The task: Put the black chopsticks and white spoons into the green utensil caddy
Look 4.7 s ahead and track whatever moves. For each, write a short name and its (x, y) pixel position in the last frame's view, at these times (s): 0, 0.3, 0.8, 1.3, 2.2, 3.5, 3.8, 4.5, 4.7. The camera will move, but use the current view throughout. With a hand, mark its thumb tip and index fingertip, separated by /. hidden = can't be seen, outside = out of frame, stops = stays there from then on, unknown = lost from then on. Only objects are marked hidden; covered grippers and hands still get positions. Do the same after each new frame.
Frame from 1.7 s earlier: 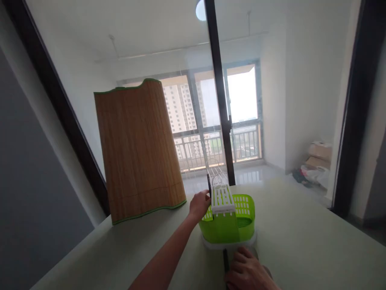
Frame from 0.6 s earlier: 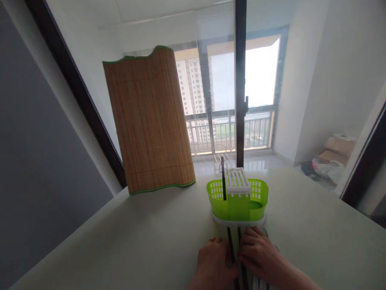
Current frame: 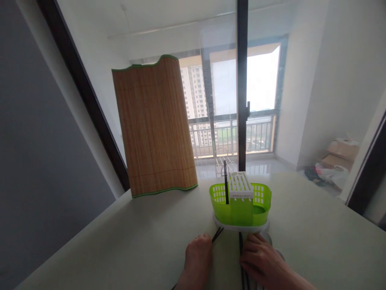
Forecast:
pair of black chopsticks: (204, 251) (208, 244) (239, 248) (231, 229) (224, 182) (227, 185) stops
pair of black chopsticks: (243, 264) (243, 264) (243, 264) (243, 264) (243, 264) (229, 258) (197, 257) (240, 249) (239, 247)
left hand: (201, 246)/(209, 246) (206, 245)/(211, 246) (236, 256)/(240, 254) (223, 228)/(225, 227) (221, 180)/(223, 180) (224, 253)/(223, 250) (201, 242)/(208, 244) (229, 235)/(234, 232) (238, 245)/(243, 244)
right hand: (243, 264)/(245, 269) (242, 262)/(241, 266) (231, 273)/(237, 273) (232, 266)/(231, 260) (237, 252)/(234, 249) (239, 275)/(242, 278) (239, 269)/(243, 274) (235, 281)/(230, 254) (235, 271)/(234, 272)

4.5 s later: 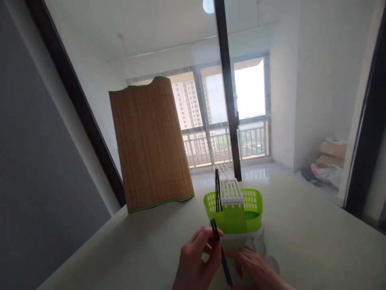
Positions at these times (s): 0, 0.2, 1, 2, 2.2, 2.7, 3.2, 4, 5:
pair of black chopsticks: (222, 253) (231, 255) (210, 185) (215, 194) stops
white plastic spoon: (250, 250) (250, 250) (250, 250) (250, 250) (250, 250) (250, 250) (242, 249) (230, 248) (214, 203)
left hand: (220, 243)/(224, 239) (230, 253)/(235, 252) (210, 181)/(210, 181) (215, 197)/(211, 203) (216, 201)/(212, 210) (226, 240)/(228, 246) (251, 252)/(254, 259) (226, 240)/(225, 248) (208, 198)/(207, 201)
right hand: outside/(226, 265) (233, 283)/(232, 284) (235, 268)/(229, 265) (236, 264)/(237, 271) (238, 264)/(237, 270) (247, 243)/(242, 245) (245, 248)/(240, 250) (241, 270)/(235, 270) (241, 260)/(240, 267)

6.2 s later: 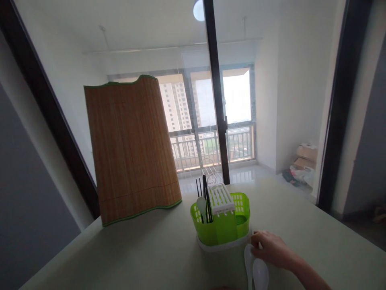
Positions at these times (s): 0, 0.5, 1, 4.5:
white plastic spoon: (249, 266) (241, 261) (173, 269) hidden
white plastic spoon: (261, 276) (261, 276) (261, 276) (228, 235)
right hand: (258, 249)/(255, 251) (247, 239)/(251, 246) (228, 234)/(228, 235) (226, 219)/(223, 214)

